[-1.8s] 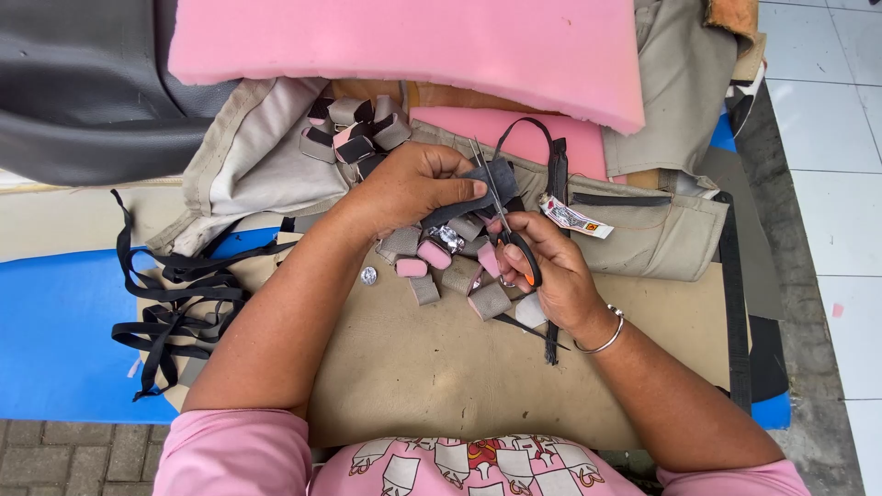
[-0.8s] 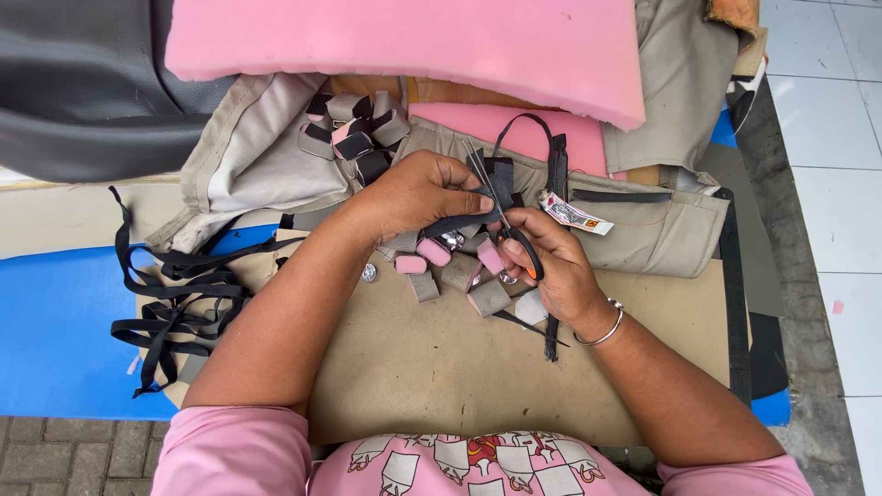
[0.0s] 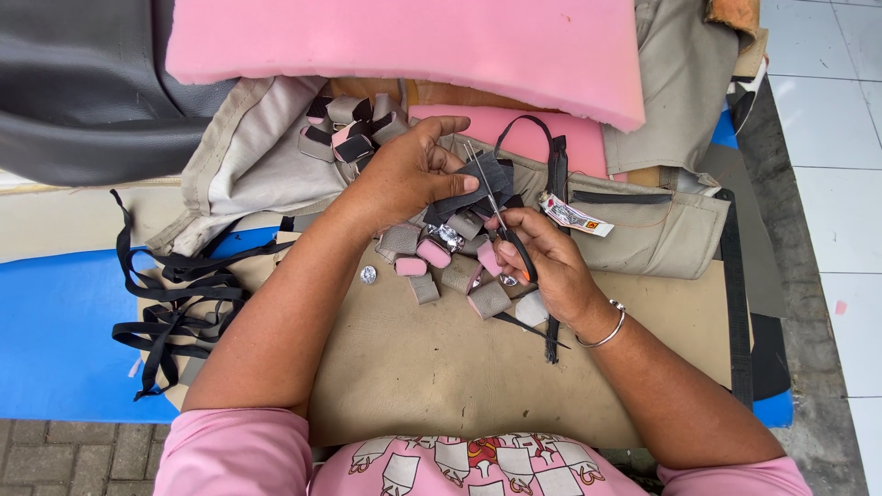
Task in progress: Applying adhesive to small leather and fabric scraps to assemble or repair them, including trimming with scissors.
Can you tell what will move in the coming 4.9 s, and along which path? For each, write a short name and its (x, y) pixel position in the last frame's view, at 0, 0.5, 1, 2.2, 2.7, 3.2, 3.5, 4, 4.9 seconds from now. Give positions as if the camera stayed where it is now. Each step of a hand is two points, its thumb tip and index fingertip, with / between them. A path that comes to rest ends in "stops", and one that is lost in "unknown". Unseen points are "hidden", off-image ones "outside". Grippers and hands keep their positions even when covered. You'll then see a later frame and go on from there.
dark grey fabric strip: (478, 182) (483, 179) (486, 179) (493, 187) (499, 189) (491, 187) (477, 152) (488, 175) (481, 200)
left hand: (471, 185)/(461, 125) (491, 181)/(487, 178) (494, 192)/(491, 188) (484, 182)/(487, 192) (485, 184)/(492, 194) (484, 180)/(493, 187) (472, 163)/(482, 134) (472, 182)/(461, 124) (477, 203)/(465, 144)

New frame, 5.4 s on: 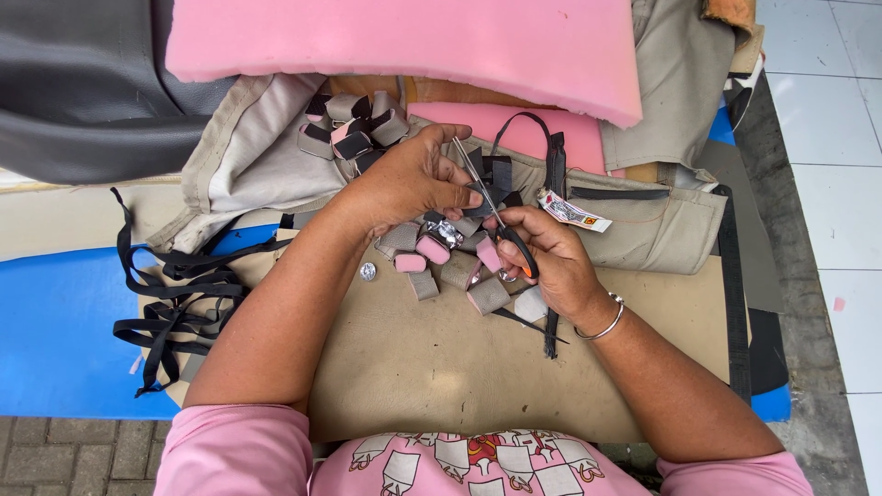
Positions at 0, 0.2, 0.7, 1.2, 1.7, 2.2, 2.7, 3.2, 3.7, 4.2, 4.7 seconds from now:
black and orange scissors: (502, 223) (503, 227) (543, 194) (608, 177) (601, 192) (620, 207) stops
dark grey fabric strip: (481, 198) (483, 204) (478, 194) (452, 151) hidden hidden hidden hidden hidden hidden hidden
grey-wrapped pink foam block: (488, 295) (488, 295) (488, 295) (488, 295) (488, 295) (487, 296) (468, 189) (452, 181) (448, 175) (454, 195) (443, 178)
glue tube: (573, 212) (573, 212) (573, 212) (573, 212) (573, 212) (573, 212) (564, 204) (557, 197) (554, 182) (528, 157) (479, 177)
left hand: (479, 205)/(468, 143) (482, 211)/(473, 150) (478, 193)/(481, 167) (449, 140)/(456, 135) (441, 185)/(445, 173) (463, 321)/(480, 268) (460, 219)/(460, 168) (440, 190)/(458, 156) (429, 173)/(454, 144) (463, 204)/(472, 168) (448, 192)/(454, 150)
right hand: (502, 241)/(492, 221) (507, 245)/(493, 226) (531, 213)/(535, 177) (603, 194)/(603, 166) (600, 196)/(602, 169) (544, 217)/(545, 193) (537, 204)/(534, 185) (559, 209)/(568, 187) (553, 182)/(547, 169) (524, 158)/(531, 133) (592, 119)/(584, 107)

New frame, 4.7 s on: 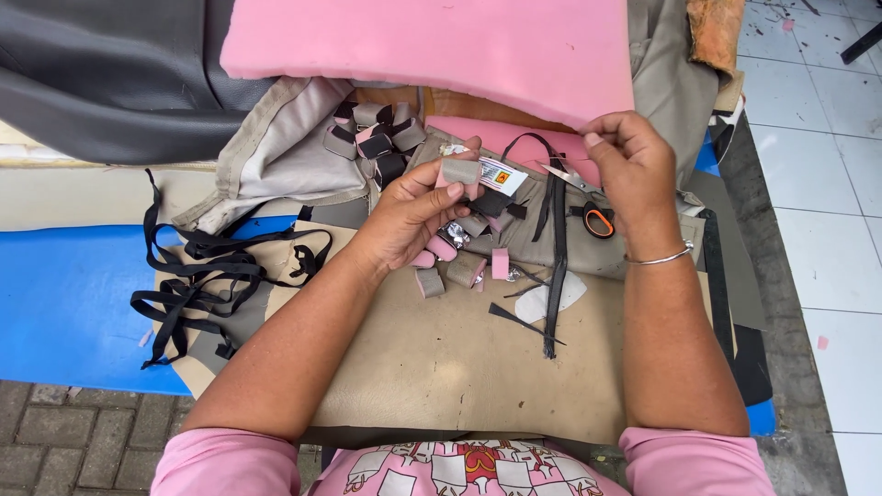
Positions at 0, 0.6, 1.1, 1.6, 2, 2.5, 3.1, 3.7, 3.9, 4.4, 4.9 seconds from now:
grey-wrapped pink foam block: (459, 176) (446, 168) (463, 159) (464, 132) (471, 118) (478, 135) (470, 142) (474, 142) (476, 142) stops
glue tube: (493, 172) (481, 169) (551, 115) (534, 110) (552, 94) (542, 100) (514, 123) (521, 120) (529, 117) (538, 114) (538, 113)
left hand: (463, 188)/(470, 153) (448, 173)/(463, 147) (468, 166)/(472, 150) (485, 150)/(469, 126) (485, 135)/(477, 113) (485, 149)/(476, 120) (486, 156)/(479, 130) stops
right hand: (592, 136)/(586, 126) (531, 196)/(528, 124) (549, 116)/(547, 120) (542, 100)/(525, 95) (538, 110)/(529, 92) (514, 115)/(521, 107) (494, 131)/(503, 132) (503, 129)/(511, 134) (509, 126)/(514, 132) (514, 126)/(522, 126) (522, 125)/(529, 127)

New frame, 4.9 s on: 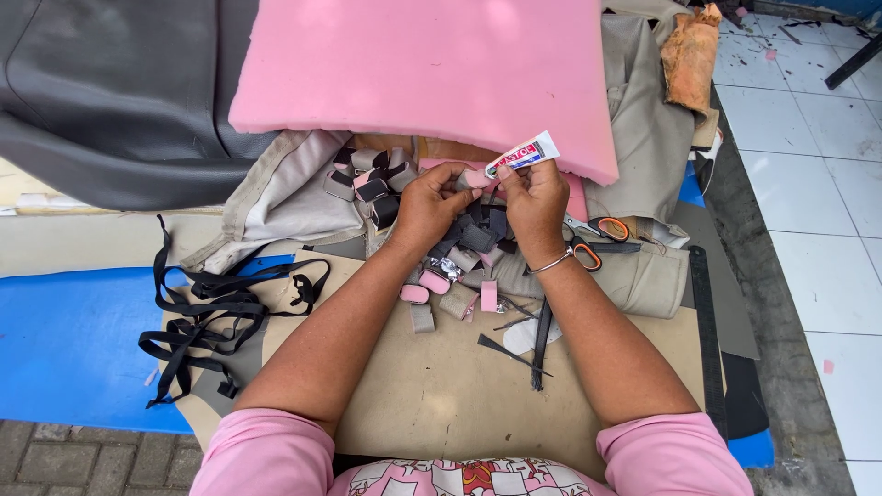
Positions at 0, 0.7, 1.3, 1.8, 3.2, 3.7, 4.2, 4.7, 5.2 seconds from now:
grey-wrapped pink foam block: (473, 179) (464, 179) (471, 181) (471, 180) (467, 162) (468, 164) (473, 165) (467, 162) (456, 156)
glue tube: (524, 154) (505, 171) (518, 162) (519, 158) (524, 162) (518, 170) (528, 171) (545, 157) (514, 177)
left hand: (478, 190)/(472, 172) (477, 190)/(472, 171) (481, 193)/(477, 173) (482, 189)/(477, 171) (469, 154)/(474, 168) (467, 155)/(473, 170) (472, 156)/(478, 171) (465, 155)/(473, 169) (455, 147)/(463, 159)
right hand: (510, 164)/(517, 166) (474, 180)/(481, 167) (495, 167)/(496, 177) (496, 167)/(500, 173) (491, 162)/(494, 162) (487, 164)/(495, 164) (495, 163)/(501, 173) (509, 154)/(517, 151) (486, 169)/(484, 153)

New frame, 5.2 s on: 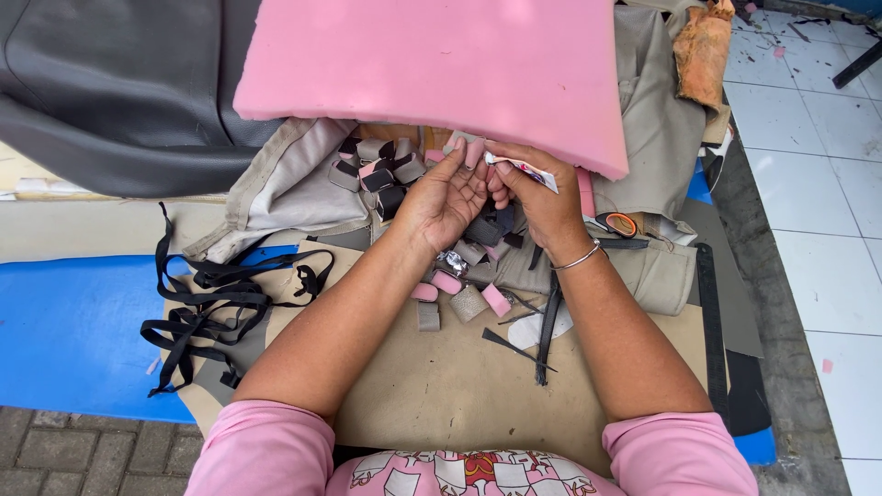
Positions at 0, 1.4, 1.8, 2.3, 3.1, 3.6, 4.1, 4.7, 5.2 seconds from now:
grey-wrapped pink foam block: (464, 147) (457, 144) (478, 147) (470, 142) (483, 152) (482, 153) (473, 147) (470, 147) (476, 174)
glue tube: (524, 169) (514, 190) (528, 185) (506, 175) (510, 172) (509, 178) (511, 163) (525, 170) (536, 162)
left hand: (465, 138)/(472, 151) (460, 134)/(456, 152) (481, 138)/(478, 155) (473, 136)/(469, 152) (489, 147)/(485, 158) (488, 148)/(485, 158) (479, 142)/(474, 153) (478, 144)/(472, 153) (479, 190)/(470, 167)
right hand: (496, 161)/(494, 145) (509, 180)/(509, 164) (517, 167)/(506, 163) (497, 181)/(501, 200) (506, 175)/(512, 179) (508, 183)/(516, 188) (514, 164)/(500, 172) (520, 156)/(506, 135) (532, 148)/(535, 135)

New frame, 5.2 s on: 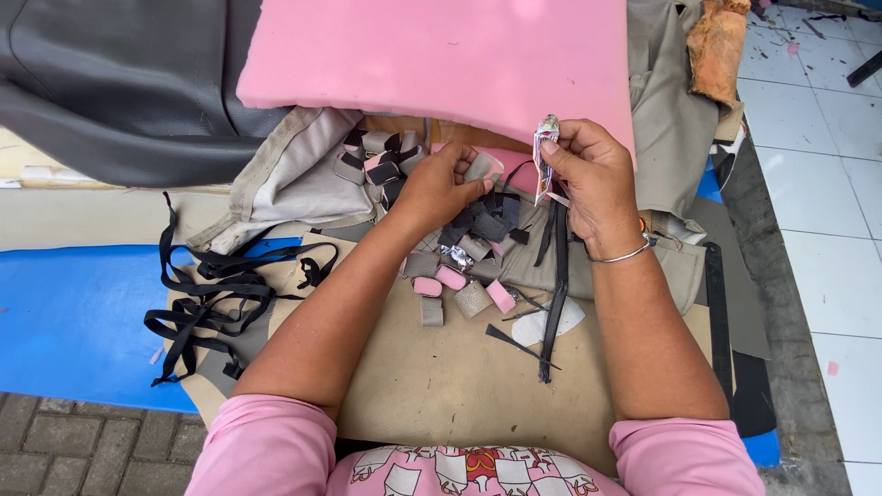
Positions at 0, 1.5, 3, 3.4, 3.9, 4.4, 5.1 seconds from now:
glue tube: (544, 158) (509, 131) (508, 145) (506, 161) (505, 161) (510, 162) (501, 174)
left hand: (485, 185)/(476, 162) (501, 175)/(498, 154) (497, 171)/(496, 157) (492, 172)/(492, 165) (496, 168)/(495, 154) (502, 172)/(501, 156) (489, 178)/(492, 166)
right hand: (541, 143)/(544, 130) (504, 167)/(505, 170) (505, 166)/(509, 159) (504, 170)/(509, 174) (502, 175)/(504, 167) (506, 166)/(510, 169) (497, 176)/(502, 175)

